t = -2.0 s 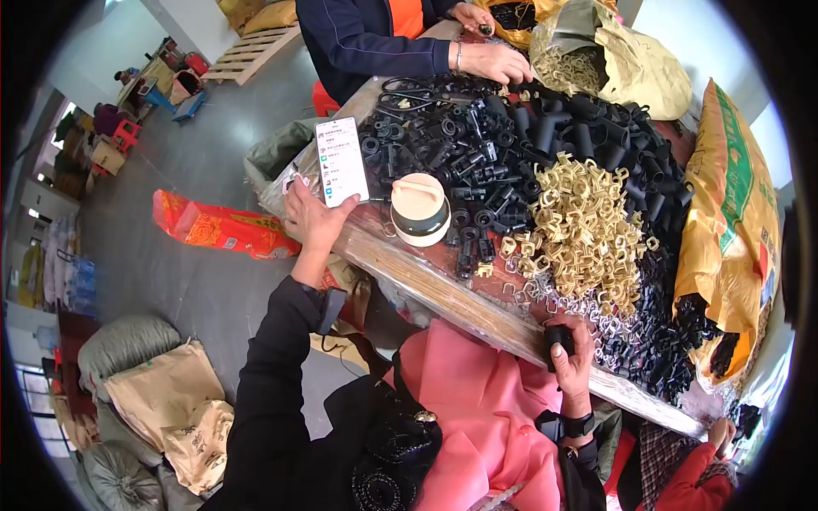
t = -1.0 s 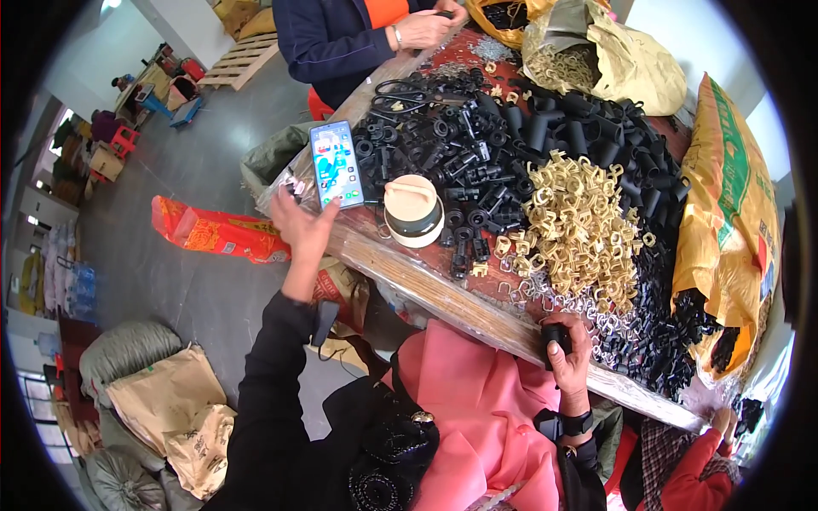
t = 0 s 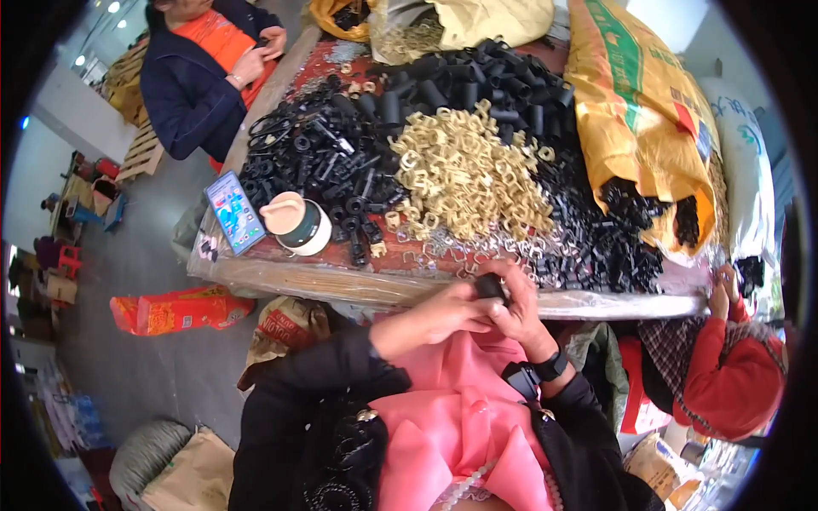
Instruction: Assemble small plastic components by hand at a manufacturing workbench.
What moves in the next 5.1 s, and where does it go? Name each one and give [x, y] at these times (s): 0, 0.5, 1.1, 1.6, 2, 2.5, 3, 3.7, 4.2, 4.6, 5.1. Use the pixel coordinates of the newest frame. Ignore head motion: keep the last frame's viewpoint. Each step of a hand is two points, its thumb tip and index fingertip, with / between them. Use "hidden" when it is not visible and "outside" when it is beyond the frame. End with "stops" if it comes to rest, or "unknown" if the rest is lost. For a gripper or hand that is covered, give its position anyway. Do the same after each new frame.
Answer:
black plastic inner core: hidden hidden hidden hidden [400, 202] [407, 257] [442, 264] [446, 263] [457, 261] [452, 262] [440, 256]
left hand: [497, 303]/[503, 300] [515, 270]/[522, 271] [494, 257]/[490, 227] [395, 208]/[387, 181] [404, 208]/[398, 187] [425, 262]/[418, 251] [455, 268]/[452, 255] [457, 264]/[455, 255] [471, 266]/[467, 255] [470, 263]/[466, 257] [461, 258]/[460, 255]
right hand: [485, 305]/[487, 271] [501, 301]/[508, 255] [606, 371]/[627, 353] [603, 322]/[606, 312] [496, 276]/[494, 264] [462, 266]/[465, 257] [468, 265]/[466, 257] [469, 264]/[470, 254] [476, 259]/[475, 252] [475, 252]/[474, 248] [469, 262]/[474, 260]

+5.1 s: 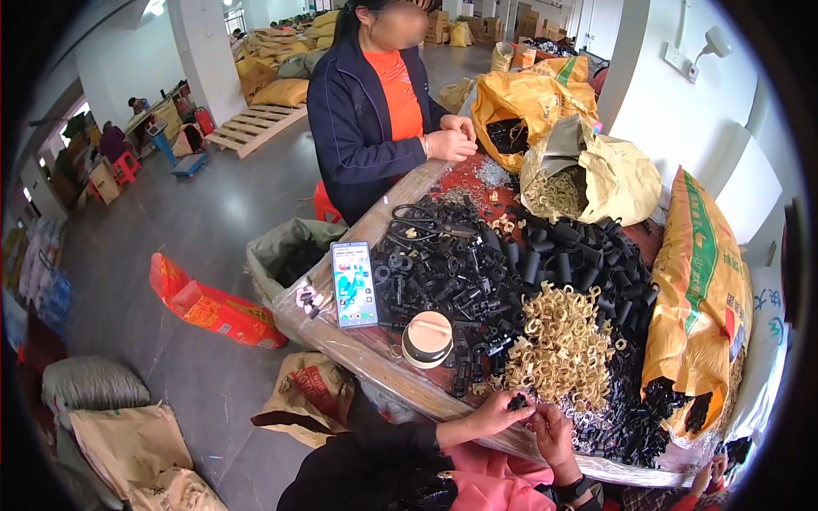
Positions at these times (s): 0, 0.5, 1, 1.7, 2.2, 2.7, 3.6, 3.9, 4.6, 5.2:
black plastic inner core: [516, 402] [516, 404] [516, 404] [526, 402] [544, 439] [542, 443] [544, 430] [546, 425] [562, 431] [556, 436]
left hand: [533, 410]/[531, 407] [531, 409]/[529, 408] [530, 411]/[529, 406] [524, 406]/[528, 399] [536, 431]/[542, 433] [537, 440]/[542, 440] [537, 428]/[543, 428] [536, 426]/[543, 424] [558, 429]/[567, 426] [550, 434]/[558, 431]
right hand: [535, 414]/[538, 413] [536, 413]/[538, 414] [532, 416]/[536, 412] [539, 432]/[541, 430] [546, 452]/[551, 448] [535, 457]/[544, 452] [576, 416]/[582, 411] [590, 414]/[592, 413] [572, 430]/[566, 433] [561, 441]/[556, 438]

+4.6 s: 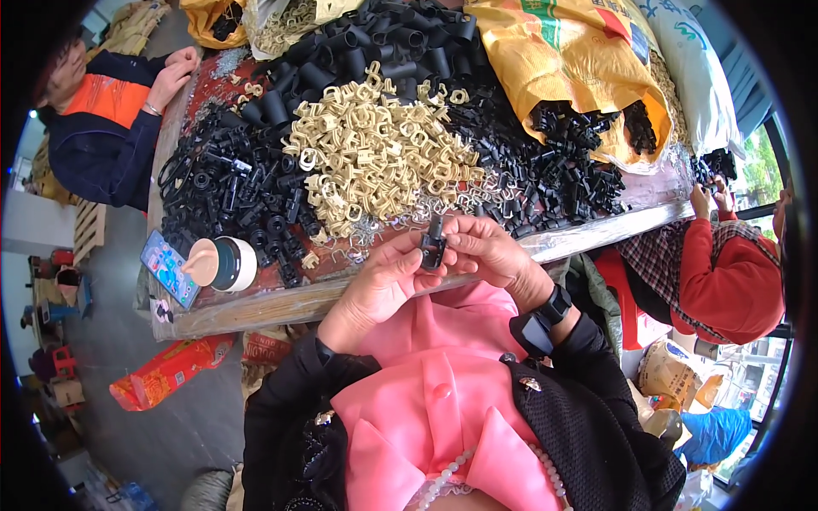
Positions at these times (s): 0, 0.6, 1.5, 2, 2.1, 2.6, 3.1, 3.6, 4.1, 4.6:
black plastic inner core: [433, 244] [433, 253] [418, 242] [437, 242] [441, 241] [448, 241] [431, 234] [407, 218] [430, 221] [434, 224]
beige plastic locking ring: hidden hidden hidden hidden hidden hidden hidden [442, 211] [442, 231] [435, 241]
small metal spring clip: hidden hidden [443, 238] [442, 251] [443, 255] hidden hidden hidden hidden hidden
left hand: [415, 249]/[435, 233] [410, 260]/[434, 244] [401, 250]/[415, 237] [419, 252]/[433, 240] [423, 251]/[438, 240] [435, 256]/[451, 249] [421, 247]/[432, 233] [399, 228]/[407, 218] [419, 235]/[427, 221] [418, 240]/[429, 227]
right hand: [450, 232]/[446, 241] [448, 253]/[438, 254] [453, 240]/[455, 249] [454, 250]/[455, 252] [452, 256]/[455, 252] [455, 272]/[459, 264] [448, 242]/[454, 231] [444, 219]/[447, 221] [447, 219]/[446, 233] [441, 235]/[439, 232]

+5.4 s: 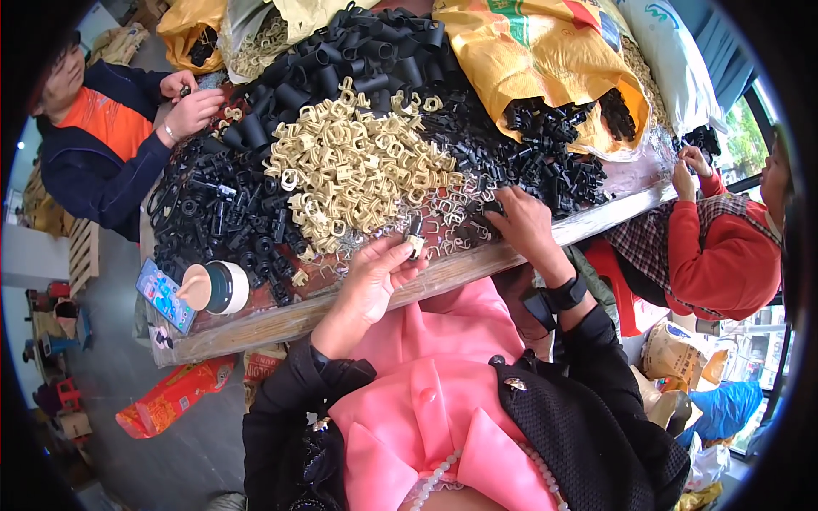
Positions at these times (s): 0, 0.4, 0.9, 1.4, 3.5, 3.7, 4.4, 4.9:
black plastic inner core: [414, 236] [413, 238] [414, 235] [429, 217] [382, 236] [390, 240] [388, 227] [383, 214]
beige plastic locking ring: [414, 245] [414, 247] [413, 246] [426, 231] [373, 242] [380, 246] [383, 228] [387, 222]
small black plastic button: hidden hidden [472, 197] [432, 226] hidden hidden hidden hidden
black tubular handle with strap: hidden hidden hidden hidden [432, 260] [418, 265] [442, 221] [456, 195]
left hand: [405, 245]/[416, 239] [401, 246]/[413, 241] [402, 247]/[413, 240] [421, 233]/[431, 225] [368, 242]/[374, 222] [379, 243]/[385, 224] [369, 228]/[377, 216] [371, 228]/[372, 218]
right hand: [489, 210]/[499, 201] [492, 202]/[495, 196] [472, 201]/[474, 192] [438, 237]/[437, 218] [419, 235]/[401, 205] [408, 250]/[388, 212] [408, 236]/[396, 200] [402, 229]/[401, 207]

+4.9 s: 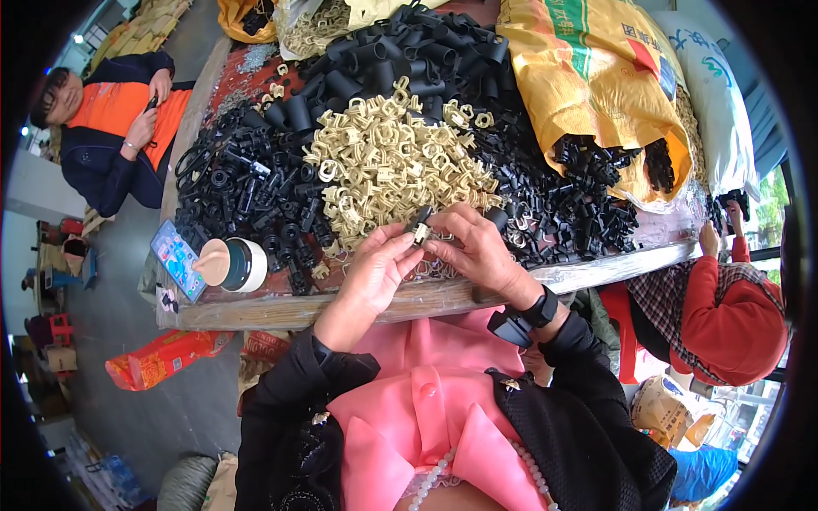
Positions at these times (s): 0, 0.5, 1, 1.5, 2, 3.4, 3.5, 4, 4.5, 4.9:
black plastic inner core: [418, 224] [423, 241] [425, 244] [424, 250] [425, 261] [427, 262] [408, 254] [387, 255] [386, 246] [411, 258]
beige plastic locking ring: [421, 233] [420, 246] [419, 258] [434, 254] [431, 260] [422, 274] [405, 264] [385, 268] [387, 258] [410, 268]
black tubular handle with strap: [493, 218] [492, 221] [489, 223] [490, 221] [489, 224] [495, 225] [494, 223] [489, 236] stops
left hand: [403, 235]/[406, 224] [413, 244]/[421, 245] [406, 247]/[418, 245] [406, 250]/[418, 250] [408, 256]/[420, 257] [410, 270]/[422, 264] [399, 265]/[411, 259] [373, 264]/[387, 259] [383, 262]/[389, 251] [401, 270]/[408, 256]
right hand: [435, 243]/[438, 221] [432, 249]/[438, 239] [429, 265]/[437, 255] [444, 259]/[450, 256] [441, 258]/[444, 258] [442, 270]/[447, 256] [449, 264]/[454, 248] [438, 271]/[438, 259] [429, 254]/[428, 248] [428, 279]/[422, 272]

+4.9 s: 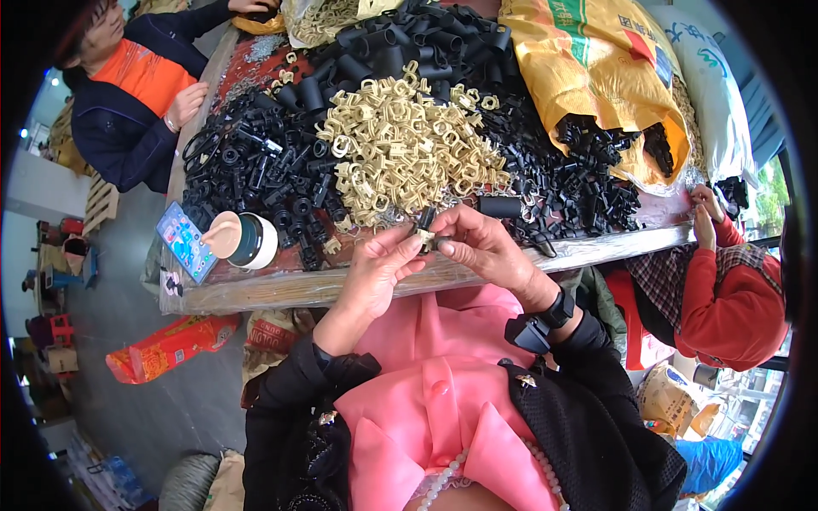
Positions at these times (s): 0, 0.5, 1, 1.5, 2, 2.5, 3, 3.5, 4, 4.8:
black plastic inner core: [424, 227] [436, 241] [439, 246] [437, 246] [436, 245] [436, 247] [433, 244] [432, 245] [419, 240] [417, 246]
beige plastic locking ring: [424, 238] [436, 250] [437, 252] [436, 253] [436, 254] [436, 254] [429, 247] [428, 246] [416, 245] [411, 250]
black tubular handle with strap: [500, 207] [500, 207] [500, 207] [500, 207] [500, 207] [500, 207] [500, 207] [500, 207] [496, 207] [467, 246]
left hand: [415, 240]/[421, 228] [427, 247]/[436, 236] [424, 243]/[436, 237] [427, 247]/[438, 239] [427, 246]/[440, 239] [422, 242]/[439, 240] [432, 246]/[442, 237] [434, 253]/[442, 237] [416, 249]/[419, 229] [409, 249]/[416, 235]
right hand: [443, 246]/[436, 240] [446, 245]/[446, 231] [448, 246]/[439, 227] [446, 251]/[437, 229] [445, 248]/[438, 234] [445, 249]/[438, 235] [444, 251]/[435, 234] [443, 256]/[438, 233] [498, 218]/[499, 192] [475, 260]/[462, 230]

